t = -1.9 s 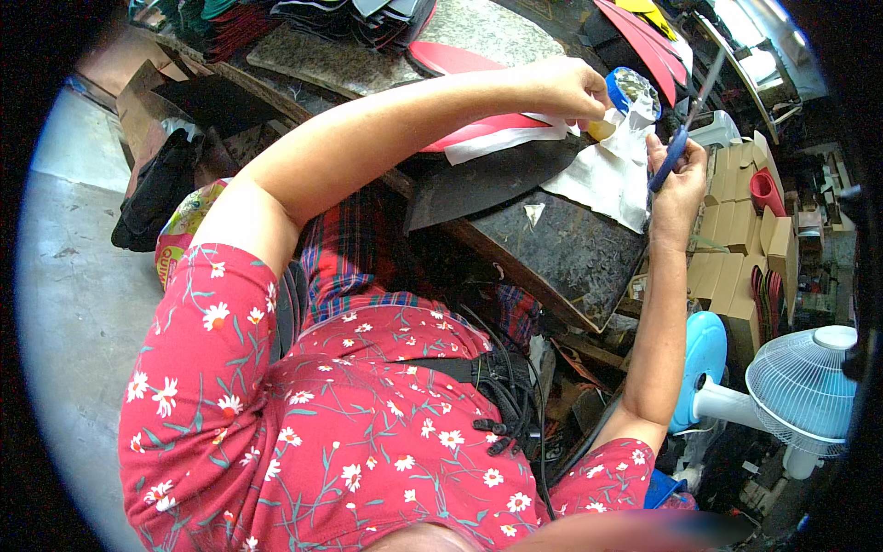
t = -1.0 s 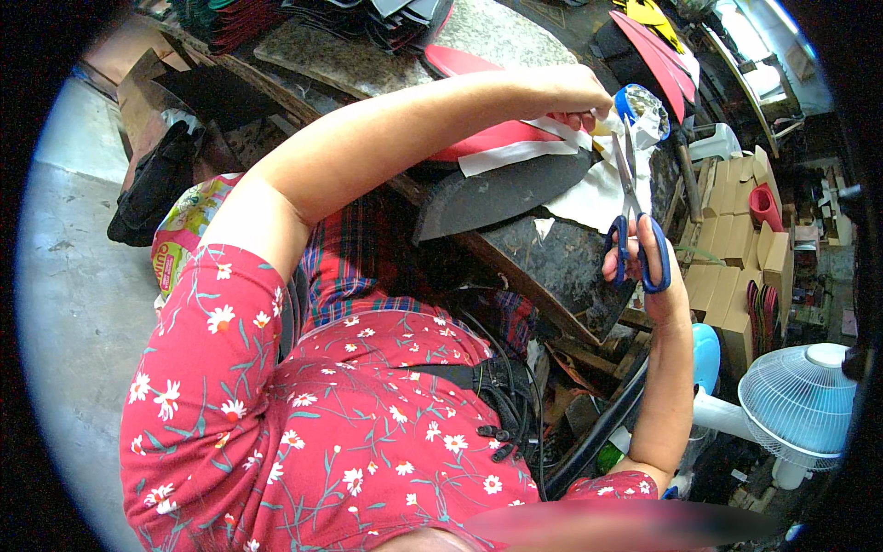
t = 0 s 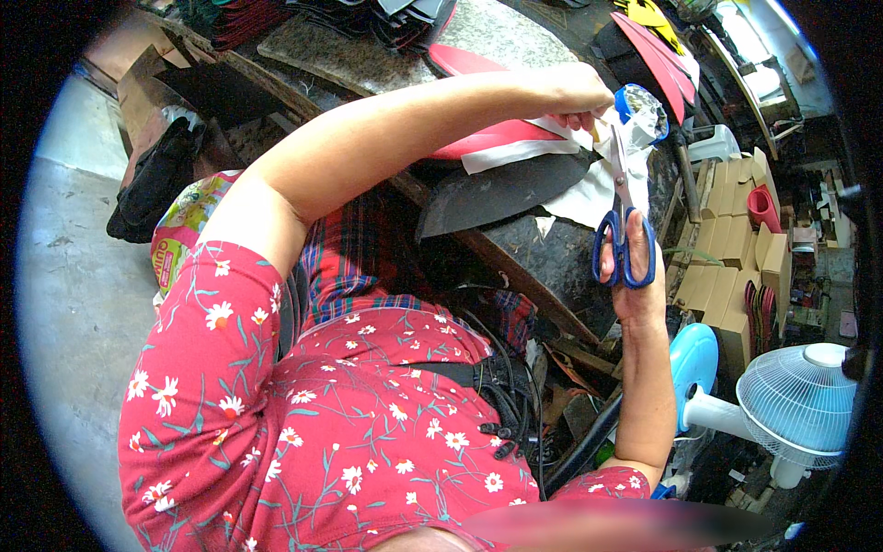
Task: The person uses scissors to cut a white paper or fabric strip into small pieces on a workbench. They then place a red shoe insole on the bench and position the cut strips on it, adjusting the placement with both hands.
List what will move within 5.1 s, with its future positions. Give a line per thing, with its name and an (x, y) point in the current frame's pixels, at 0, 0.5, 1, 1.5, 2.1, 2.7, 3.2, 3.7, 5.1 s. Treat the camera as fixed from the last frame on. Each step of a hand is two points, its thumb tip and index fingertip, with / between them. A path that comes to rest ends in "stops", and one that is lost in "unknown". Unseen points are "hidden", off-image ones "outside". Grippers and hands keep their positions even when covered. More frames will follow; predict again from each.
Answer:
blue-handled scissors: (622, 199) (621, 137) (609, 124) (594, 108) (594, 108) (594, 108) (594, 108) (594, 108) (633, 137)
red and black shoe upper with white strips: (506, 152) (506, 152) (506, 152) (488, 149) (494, 181) (478, 184) (478, 185) (477, 187) (470, 191)
small white fabric piece: (607, 119) (577, 115) (575, 126) (618, 143) (609, 166) (559, 136) (563, 136) (562, 136) (558, 113)
left hand: (602, 112)/(594, 123) (563, 110)/(567, 105) (584, 158)/(593, 148) (528, 183)/(551, 153) (529, 148)/(529, 95) (526, 166)/(537, 149) (524, 166)/(541, 148) (518, 166)/(561, 145) (560, 122)/(563, 101)
right hand: (638, 210)/(609, 230) (612, 146)/(641, 161) (609, 136)/(582, 147) (638, 145)/(632, 144) (625, 162)/(624, 165) (575, 133)/(576, 133) (583, 129)/(581, 127) (567, 135)/(569, 133) (642, 169)/(637, 155)

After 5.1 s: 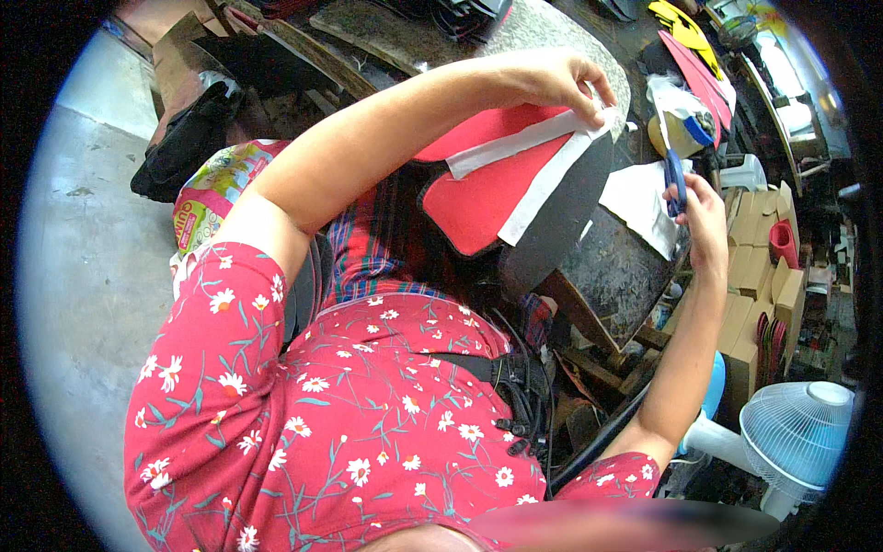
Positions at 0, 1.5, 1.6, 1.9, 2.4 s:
blue-handled scissors: (669, 155) hidden hidden hidden (650, 199)
red and black shoe upper with white strips: (513, 186) (557, 182) (556, 182) (609, 166) outside
small white fabric piece: (603, 121) (621, 95) (620, 94) hidden hidden
left hand: (605, 131)/(608, 111) (617, 84)/(619, 52) (621, 81)/(619, 45) (597, 209)/(631, 182) outside
right hand: (675, 187)/(671, 173) (635, 218)/(632, 193) (629, 219)/(629, 190) (688, 218)/(667, 184) (643, 239)/(643, 220)

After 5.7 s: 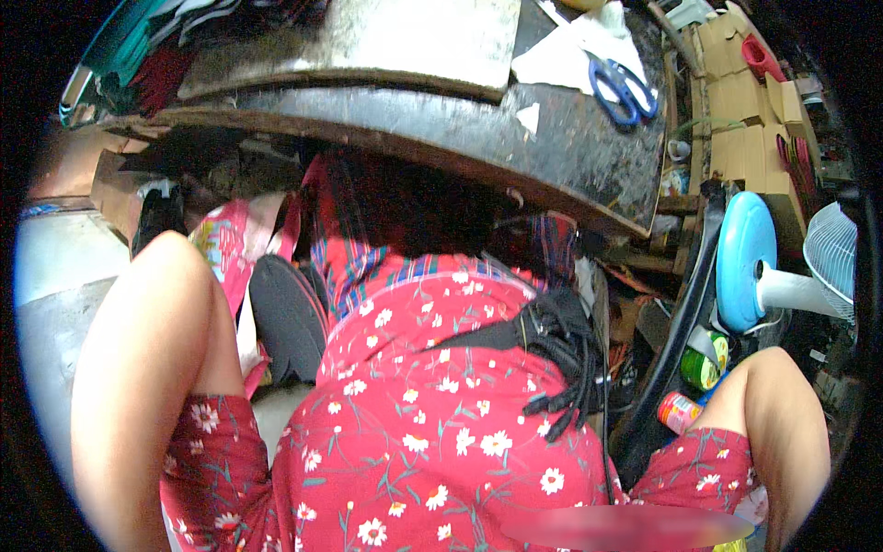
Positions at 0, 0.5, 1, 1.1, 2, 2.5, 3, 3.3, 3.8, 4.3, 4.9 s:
blue-handled scissors: (607, 72) (607, 72) (607, 72) (597, 64) (644, 230) (643, 230) (642, 229) (643, 228) (644, 228) (668, 254) (620, 259)
white fabric sheet: (568, 55) (568, 55) (568, 55) (568, 55) (582, 130) (582, 146) (580, 139) (580, 139) (579, 141) (568, 132) (543, 82)

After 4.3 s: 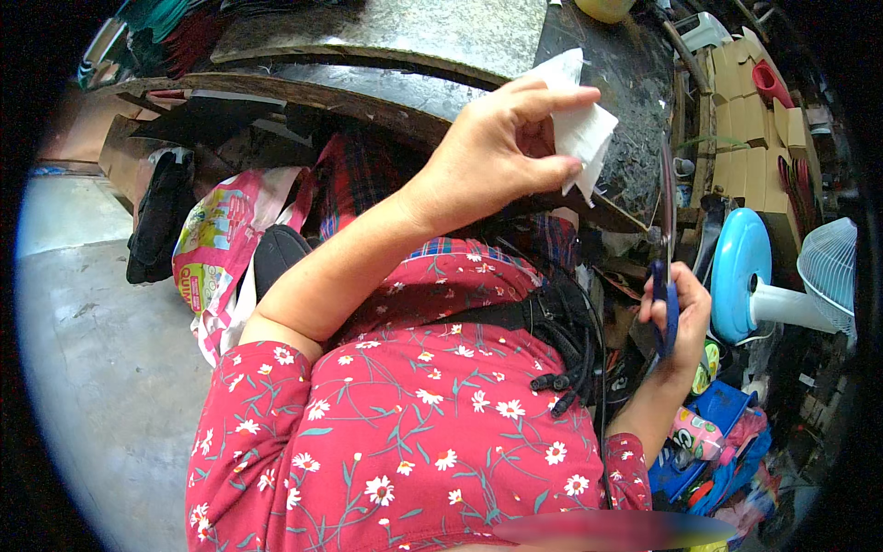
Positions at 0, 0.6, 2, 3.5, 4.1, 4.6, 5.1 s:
blue-handled scissors: (665, 248) (620, 246) (592, 249) (597, 258) (582, 238) (579, 234) (577, 230)
white fabric sheet: (579, 124) (560, 80) (561, 116) (542, 109) (548, 108) (534, 114) (537, 111)
left hand: (579, 169)/(597, 102) (574, 166)/(546, 43) (565, 192)/(532, 54) (556, 180)/(539, 62) (550, 176)/(527, 66) (534, 151)/(498, 56) (543, 164)/(510, 54)
right hand: (642, 299)/(648, 283) (613, 302)/(604, 271) (599, 311)/(585, 294) (624, 307)/(587, 297) (591, 286)/(578, 282) (592, 284)/(575, 279) (591, 278)/(575, 281)

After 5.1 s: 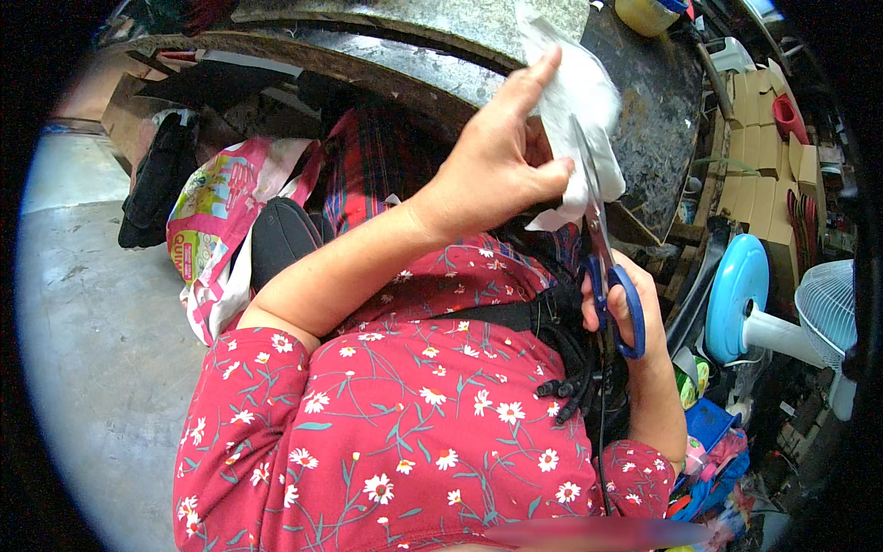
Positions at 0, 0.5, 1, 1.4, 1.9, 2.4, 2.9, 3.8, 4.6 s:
blue-handled scissors: (597, 237) (610, 211) (622, 177) (639, 143) (664, 44) (648, 181) (632, 187) (680, 119) (666, 152)
white fabric sheet: (579, 113) (583, 86) (598, 73) (618, 68) (635, 9) outside stops
long white fabric strip: hidden hidden hidden hidden (624, 73) (519, 100) (503, 125) (457, 83) (479, 27)
left hand: (575, 167)/(556, 52) (585, 123)/(555, 29) (602, 126)/(574, 26) (625, 112)/(592, 11) (648, 25)/outside (501, 112)/(582, 92) (492, 145)/(568, 123) (530, 11)/outside (595, 102)/(591, 60)
right hand: (609, 287)/(587, 287) (618, 258)/(600, 266) (638, 214)/(603, 226) (664, 166)/(614, 186) (678, 53)/(655, 81) (676, 239)/(627, 214) (633, 220)/(636, 230) (683, 121)/(674, 161) (663, 181)/(666, 197)

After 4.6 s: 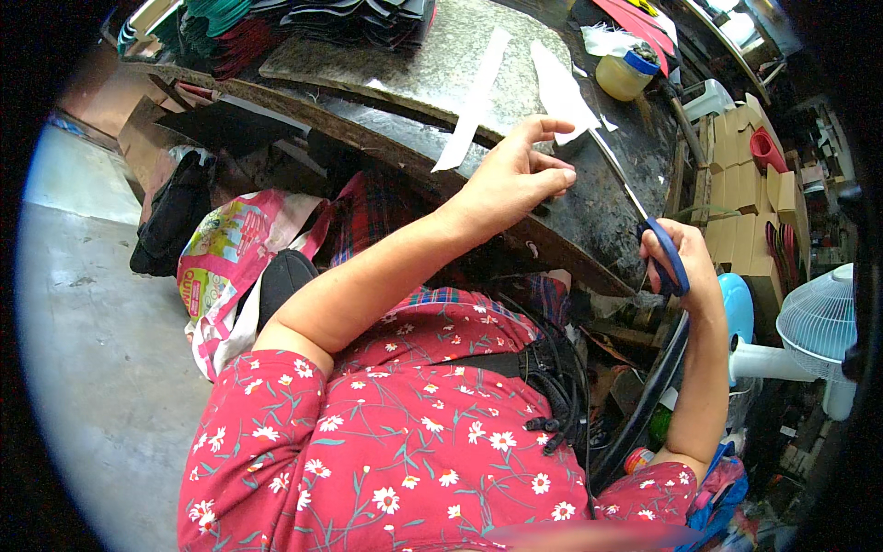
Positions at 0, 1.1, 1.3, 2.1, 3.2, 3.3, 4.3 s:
blue-handled scissors: (637, 210) (596, 180) (640, 207) (608, 302) (606, 302) (606, 301) (600, 289)
white fabric sheet: (560, 94) (562, 175) (565, 176) (614, 180) (615, 190) (617, 192) (594, 162)
left hand: (572, 173)/(570, 133) (527, 254)/(557, 231) (549, 246)/(593, 192) (608, 238)/(612, 139) (598, 258)/(611, 147) (598, 260)/(611, 150) (592, 244)/(598, 153)
right hand: (635, 236)/(640, 250) (600, 216)/(606, 202) (622, 247)/(630, 231) (611, 347)/(589, 335) (612, 352)/(583, 343) (613, 351)/(583, 342) (611, 330)/(584, 335)

